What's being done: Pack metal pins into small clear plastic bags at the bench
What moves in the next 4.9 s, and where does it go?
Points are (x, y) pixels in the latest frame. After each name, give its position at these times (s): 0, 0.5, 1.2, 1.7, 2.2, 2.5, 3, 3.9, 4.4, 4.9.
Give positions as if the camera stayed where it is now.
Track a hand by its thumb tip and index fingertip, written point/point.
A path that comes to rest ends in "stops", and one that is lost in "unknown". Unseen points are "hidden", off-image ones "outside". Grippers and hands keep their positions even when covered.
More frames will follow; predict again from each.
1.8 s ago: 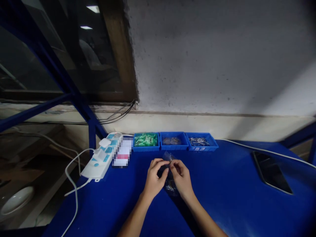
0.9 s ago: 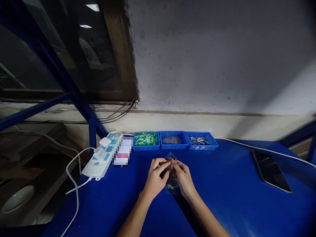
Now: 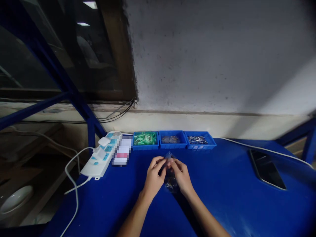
small clear plastic bag: (168, 163) (165, 165) (164, 163) (161, 164) (167, 163) (160, 166) (168, 166) (157, 161) (169, 162) (165, 161)
left hand: (164, 166)/(168, 159) (159, 159)/(167, 164) (153, 158)/(154, 155) (155, 164)/(158, 163) (163, 163)/(166, 163) (158, 158)/(162, 161) (166, 168)/(171, 165) (157, 160)/(156, 156) (166, 165)/(169, 164) (164, 160)/(164, 159)
right hand: (171, 159)/(166, 163) (170, 165)/(167, 164) (170, 160)/(168, 162) (164, 164)/(162, 167) (169, 161)/(167, 162) (167, 167)/(160, 165) (169, 160)/(169, 168) (184, 152)/(182, 147) (173, 156)/(171, 159) (169, 162)/(168, 169)

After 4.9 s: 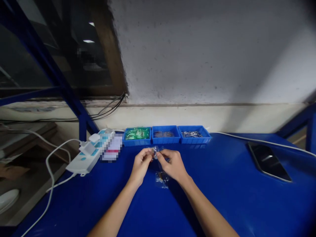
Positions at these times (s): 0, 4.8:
small clear plastic bag: (155, 153) (165, 156)
left hand: (153, 153)/(154, 152) (162, 156)/(167, 156)

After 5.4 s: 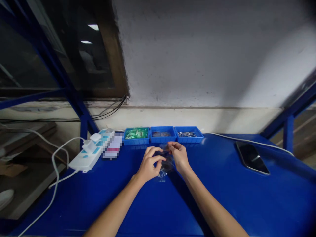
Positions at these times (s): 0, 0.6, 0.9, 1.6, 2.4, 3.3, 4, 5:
small clear plastic bag: (165, 150) (160, 153) (160, 154) (158, 156) (160, 156) (158, 153) (156, 149) (156, 151)
left hand: (160, 159)/(166, 160) (156, 153)/(158, 152) (155, 157)/(161, 155) (157, 155)/(157, 151) (157, 153)/(160, 155) (154, 149)/(159, 154) (155, 154)/(158, 151) (152, 153)/(155, 151)
right hand: (168, 145)/(168, 144) (162, 152)/(159, 152) (161, 152)/(158, 149) (163, 157)/(157, 155) (164, 153)/(163, 147) (165, 153)/(160, 150) (158, 147)/(155, 148) (160, 152)/(156, 149)

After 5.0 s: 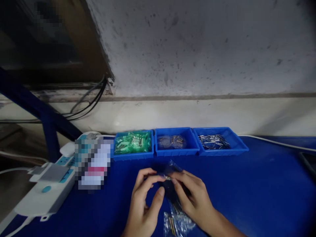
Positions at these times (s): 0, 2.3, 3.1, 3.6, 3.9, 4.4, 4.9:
small clear plastic bag: (167, 181) hidden hidden hidden hidden (178, 211) (185, 228)
right hand: (174, 183)/(167, 180) (176, 175)/(173, 164) (179, 172)/(176, 164) (169, 179)/(168, 162) (178, 170)/(172, 166) (189, 218)/(180, 217) (187, 217)/outside

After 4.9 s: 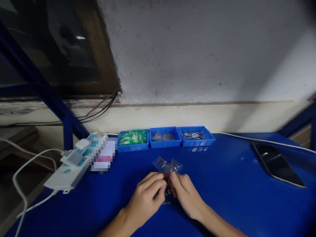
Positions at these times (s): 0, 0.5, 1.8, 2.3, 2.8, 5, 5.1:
small clear plastic bag: (168, 180) (162, 180) (165, 180) (164, 174) (163, 168) (158, 172) (160, 178)
left hand: (162, 185)/(170, 187) (159, 173)/(164, 176) (161, 181)/(168, 177) unknown
right hand: (169, 172)/(173, 192) (170, 185)/(158, 179) (169, 178)/(168, 188) (173, 168)/(167, 165) (174, 174)/(165, 168) unknown

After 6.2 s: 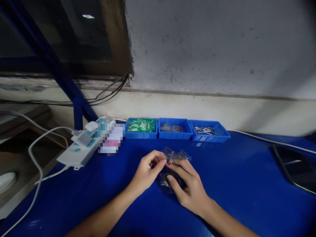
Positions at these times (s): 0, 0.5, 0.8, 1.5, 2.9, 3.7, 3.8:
small clear plastic bag: (168, 161) (173, 168) (168, 167) (176, 170) (171, 170) (170, 167) (171, 170)
left hand: (166, 160)/(166, 162) (167, 165)/(170, 165) (166, 159)/(168, 161) (172, 171)/(177, 171) (167, 160)/(169, 166) (166, 160)/(170, 173) (167, 160)/(170, 172)
right hand: (171, 177)/(165, 165) (177, 168)/(171, 165) (174, 172)/(167, 167) (178, 165)/(173, 168) (177, 169)/(174, 169) (177, 170)/(170, 163) (177, 172)/(170, 163)

